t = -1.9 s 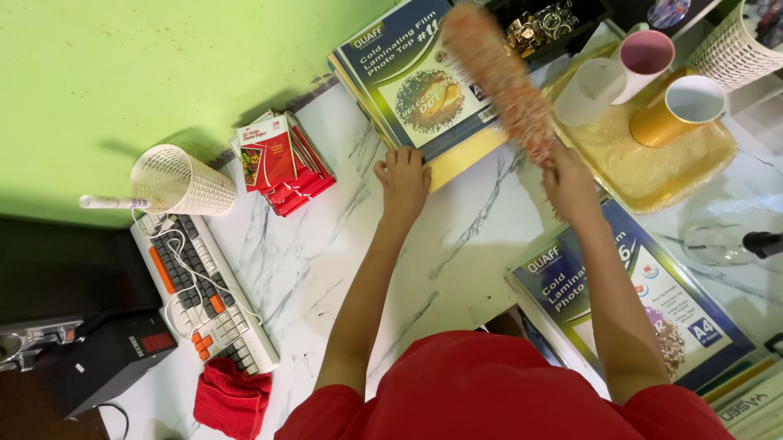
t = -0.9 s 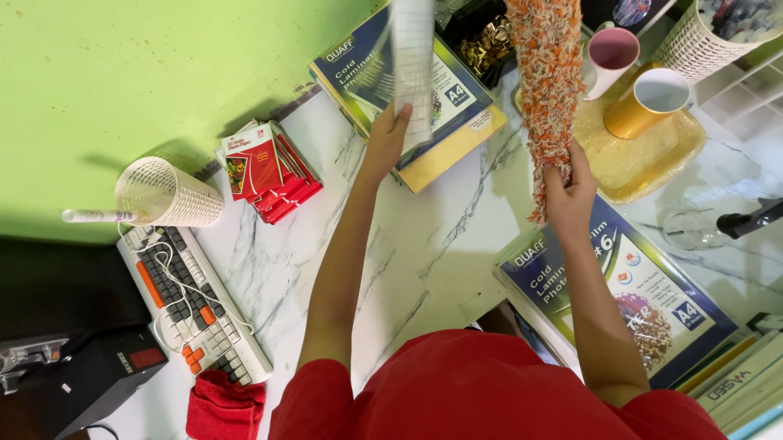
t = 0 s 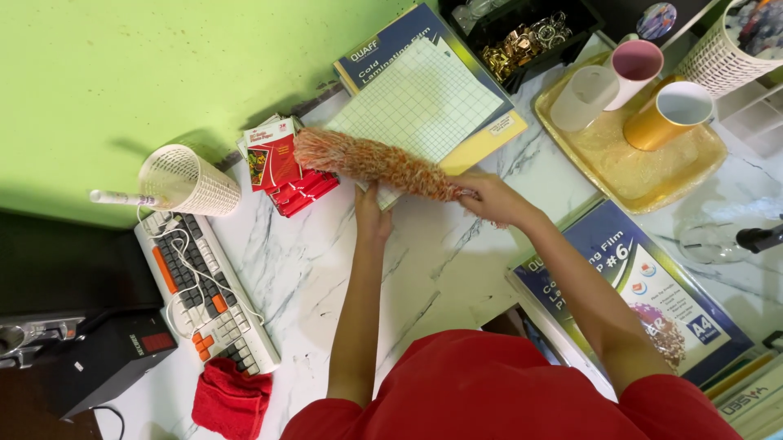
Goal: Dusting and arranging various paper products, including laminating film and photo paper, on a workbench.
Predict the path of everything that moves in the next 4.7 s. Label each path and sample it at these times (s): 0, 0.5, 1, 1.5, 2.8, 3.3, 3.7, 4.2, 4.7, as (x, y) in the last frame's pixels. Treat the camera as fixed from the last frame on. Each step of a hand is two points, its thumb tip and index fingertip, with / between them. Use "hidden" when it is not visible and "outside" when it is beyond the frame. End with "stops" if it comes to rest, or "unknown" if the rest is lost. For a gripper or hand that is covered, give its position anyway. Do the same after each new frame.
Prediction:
orange fluffy duster: (382, 165) (429, 66) (460, 80) (460, 80) (460, 80) (447, 68) (410, 74) (426, 75) (526, 79)
blue laminating film pack #11: (407, 120) (331, 131) (488, 146) (620, 281) (643, 293) stops
left hand: (374, 178)/(368, 164) (342, 213)/(321, 198) (461, 242)/(457, 201) (515, 241)/(510, 218) (533, 229)/(539, 216) (441, 153)/(444, 140) (436, 158)/(433, 140) (428, 158)/(415, 130) (449, 145)/(432, 109)
right hand: (467, 202)/(450, 185) (458, 136)/(464, 98) (506, 207)/(499, 199) (664, 333)/(707, 321) (548, 280)/(562, 244) (493, 155)/(508, 113) (455, 138)/(459, 110) (483, 127)/(473, 110) (557, 131)/(553, 108)

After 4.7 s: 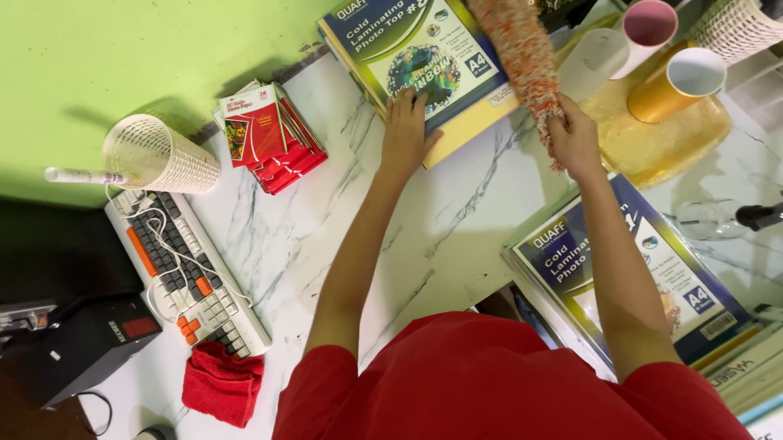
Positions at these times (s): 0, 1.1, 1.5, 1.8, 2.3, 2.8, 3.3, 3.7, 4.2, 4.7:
orange fluffy duster: (522, 59) (388, 145) (449, 63) (424, 61) (436, 45) stops
blue laminating film pack #8: (414, 55) (409, 85) (410, 104) (376, 119) (370, 119) (535, 144) (646, 261) (647, 279) (652, 287) (651, 271)
left hand: (439, 133)/(421, 93) (364, 142)/(363, 132) (358, 140)/(371, 133) (347, 143)/(350, 136) (398, 176)/(383, 140) (494, 178)/(487, 129) (559, 185)/(564, 169) (577, 209)/(582, 193) (577, 223)/(585, 194) (509, 183)/(516, 173)
right hand: (555, 118)/(551, 93) (488, 182)/(471, 160) (503, 132)/(492, 113) (494, 133)/(479, 112) (427, 164)/(415, 111) (593, 173)/(591, 154) (725, 301)/(755, 294) (687, 327)/(730, 318) (643, 317)/(695, 318) (536, 216)/(543, 188)

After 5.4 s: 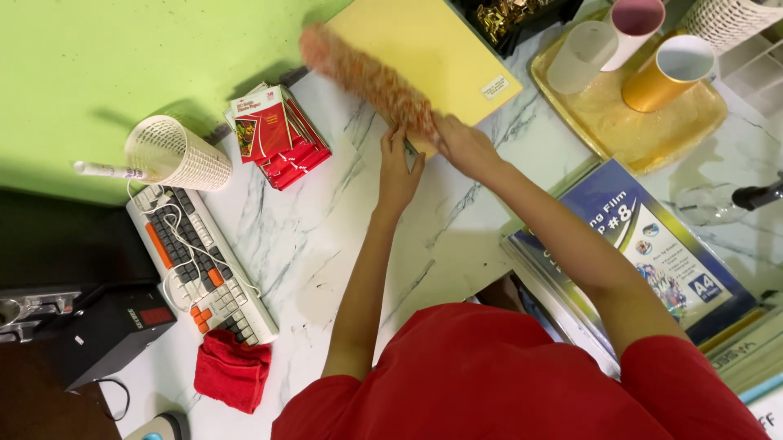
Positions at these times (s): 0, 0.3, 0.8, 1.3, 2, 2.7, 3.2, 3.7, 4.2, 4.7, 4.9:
orange fluffy duster: (374, 86) (463, 51) (517, 57) (553, 65) (585, 69) (386, 141) (393, 128) (423, 38) (426, 50) stops
yellow and pink paper pack: (416, 61) (416, 61) (416, 61) (416, 61) (421, 39) (402, 84) (401, 93) (328, 94) (389, 72) (495, 119) (548, 163)
left hand: (423, 156)/(406, 126) (427, 157)/(414, 129) (464, 140)/(446, 101) (467, 135)/(453, 101) (439, 92)/(444, 67) (344, 151)/(351, 146) (355, 156)/(356, 145) (332, 157)/(334, 154) (407, 164)/(404, 147) (422, 158)/(398, 126) (407, 135)/(393, 111)
right hand: (438, 135)/(438, 107) (498, 134)/(501, 107) (543, 151)/(546, 125) (572, 151)/(584, 119) (596, 161)/(607, 130) (475, 191)/(457, 162) (483, 166)/(465, 138) (470, 105)/(466, 72) (385, 170)/(403, 105) (539, 180)/(537, 163) (625, 217)/(628, 192)

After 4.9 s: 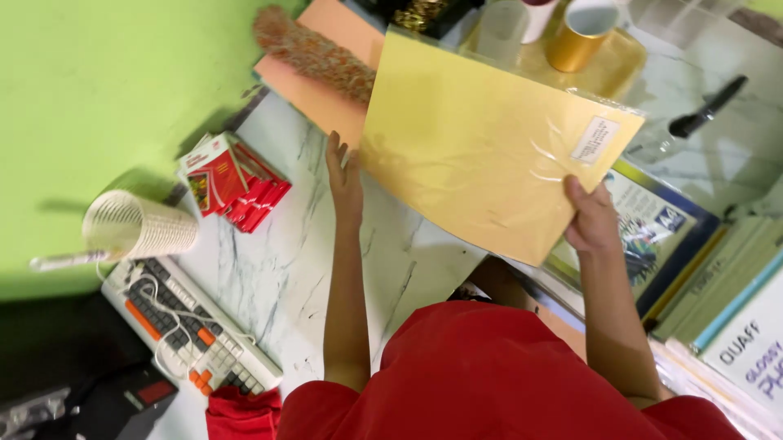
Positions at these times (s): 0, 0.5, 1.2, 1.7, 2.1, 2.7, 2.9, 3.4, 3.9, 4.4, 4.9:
orange fluffy duster: (323, 57) (323, 57) (323, 57) (323, 57) (323, 57) (310, 97) (382, 35) (443, 58) (502, 53) (334, 185) (361, 125)
yellow and pink paper pack: (492, 147) (567, 218) (594, 223) (597, 217) stops
peach paper pack: (328, 73) (328, 73) (328, 73) (328, 73) (328, 73) (328, 73) (328, 73) (328, 73) (340, 58) (353, 107) (360, 124)
left hand: (352, 153)/(334, 133) (476, 170)/(478, 155) (512, 177)/(511, 160) (483, 167)/(484, 150) (385, 148)/(387, 135) (391, 165)/(355, 134) (395, 162)/(352, 130) (404, 155)/(378, 122) (373, 103)/(367, 81) (311, 187)/(321, 171) (322, 193)/(329, 180)
right hand: (571, 180)/(569, 156) (649, 255)/(704, 233) (612, 268)/(636, 243) (536, 231)/(538, 224) (423, 160)/(420, 131) (418, 136)/(409, 128) (455, 111)/(450, 89) (503, 147)/(497, 117) (526, 140)/(531, 105) (444, 205)/(414, 182) (443, 169)/(426, 145)

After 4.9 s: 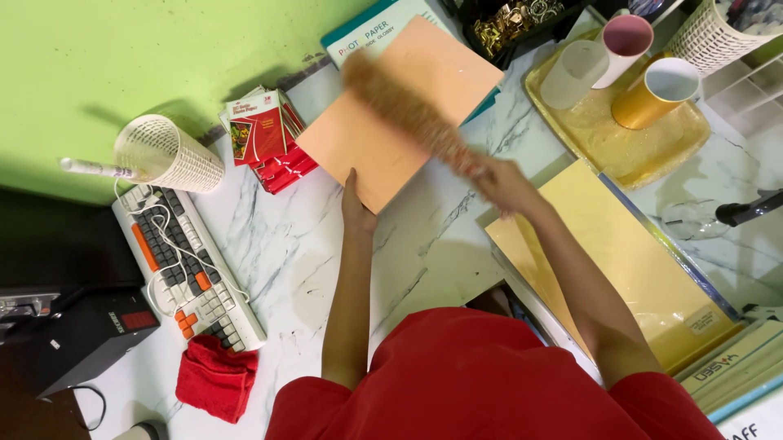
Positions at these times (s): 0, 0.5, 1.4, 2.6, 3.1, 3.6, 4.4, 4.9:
orange fluffy duster: (412, 115) (482, 72) (395, 64) (395, 64) (395, 64) (395, 64) (458, 42) (460, 53)
peach paper pack: (399, 112) (371, 117) (467, 99) (612, 253) (631, 267) (617, 253) stops
left hand: (349, 171)/(358, 160) (328, 169)/(346, 156) (467, 188)/(461, 148) (519, 197)/(514, 169) (533, 216)/(538, 181) (509, 197)/(513, 172) (415, 134)/(401, 111) (424, 129)/(405, 96)
right hand: (478, 180)/(467, 151) (514, 138)/(515, 110) (449, 200)/(448, 162) (656, 314)/(718, 318) (623, 309)/(655, 308) (513, 188)/(528, 151) (485, 95)/(485, 59) (510, 118)/(512, 98)

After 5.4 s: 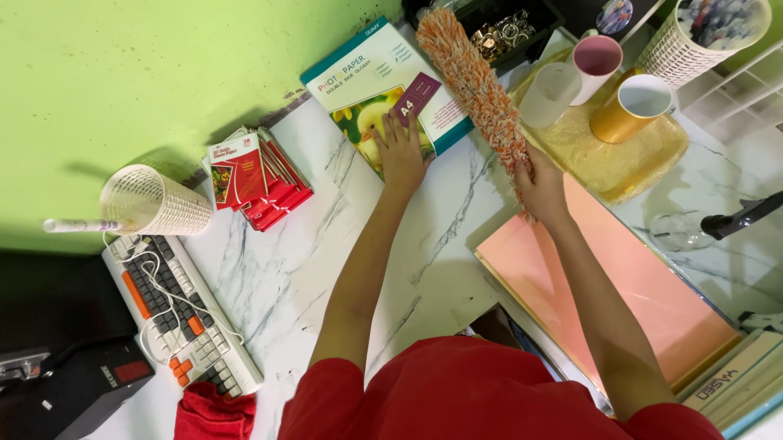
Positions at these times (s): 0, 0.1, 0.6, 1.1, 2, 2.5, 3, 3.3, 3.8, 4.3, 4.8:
orange fluffy duster: (480, 98) (480, 106) (488, 111) (513, 101) (367, 185) (401, 75) (412, 83) stops
teal photo paper pack with duckling: (387, 100) (387, 100) (394, 106) (381, 108) (365, 172) (353, 175) (357, 186) (364, 187) (539, 202) (602, 270) (611, 278)
left hand: (433, 156)/(408, 112) (435, 156)/(409, 113) (417, 154)/(414, 125) (412, 175)/(392, 139) (315, 215)/(333, 196) (337, 230)/(337, 214) (312, 250)/(353, 221) (341, 226)/(368, 204) (447, 214)/(447, 206) (539, 219)/(534, 208) (545, 225)/(544, 208)
right hand: (518, 163)/(520, 142) (520, 168)/(523, 143) (522, 177)/(525, 157) (534, 172)/(536, 152) (452, 213)/(449, 206) (442, 134)/(444, 116) (354, 269)/(339, 218) (392, 229)/(374, 201) (623, 281)/(623, 267) (632, 342)/(689, 341) (614, 336)/(653, 327)

